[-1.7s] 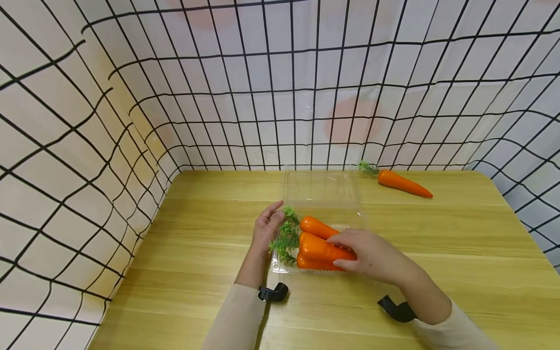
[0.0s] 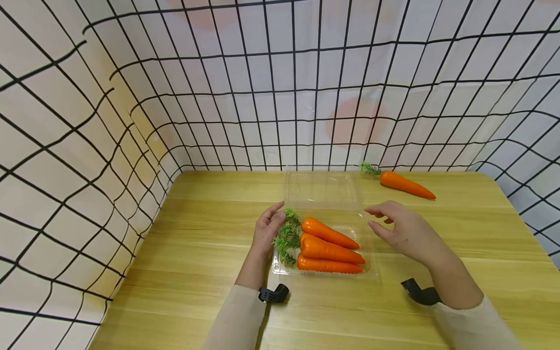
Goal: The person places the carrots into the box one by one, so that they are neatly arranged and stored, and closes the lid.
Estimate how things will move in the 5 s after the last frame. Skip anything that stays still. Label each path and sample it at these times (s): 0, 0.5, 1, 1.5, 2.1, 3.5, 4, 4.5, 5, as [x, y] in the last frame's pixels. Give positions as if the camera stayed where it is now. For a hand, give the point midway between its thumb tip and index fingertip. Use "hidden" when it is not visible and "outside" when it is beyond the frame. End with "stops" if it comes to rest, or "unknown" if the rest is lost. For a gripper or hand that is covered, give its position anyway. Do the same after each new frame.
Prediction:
orange toy carrot: [403, 184] [403, 184] [403, 184] [402, 183] [398, 188] [375, 186] [366, 193] [355, 201] [344, 213]
right hand: [370, 218] [397, 194] [404, 187] [410, 186] [409, 191] [385, 193] [379, 202] [369, 209] [357, 221]

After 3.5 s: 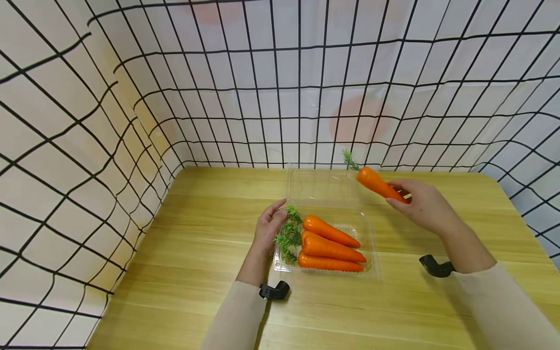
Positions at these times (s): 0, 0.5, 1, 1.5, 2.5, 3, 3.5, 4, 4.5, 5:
orange toy carrot: [378, 185] [370, 192] [358, 199] [348, 211] [325, 226] [321, 227] [325, 230] [328, 226] stops
right hand: [388, 193] [381, 201] [371, 208] [360, 220] [336, 230] [333, 233] [338, 235] [350, 218] [366, 204] [371, 204]

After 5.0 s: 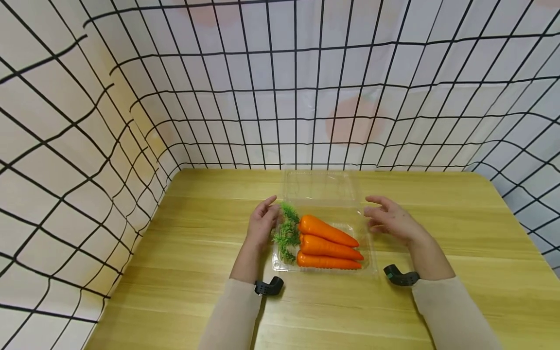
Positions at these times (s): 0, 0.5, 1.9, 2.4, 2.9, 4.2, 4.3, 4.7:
clear plastic box with hinged lid: [322, 230] [322, 229] [322, 219] [322, 211] [322, 209] [322, 217] stops
left hand: [282, 202] [286, 205] [286, 198] [286, 192] [285, 188] [282, 195] stops
right hand: [367, 204] [363, 207] [364, 201] [363, 193] [362, 190] [364, 196] stops

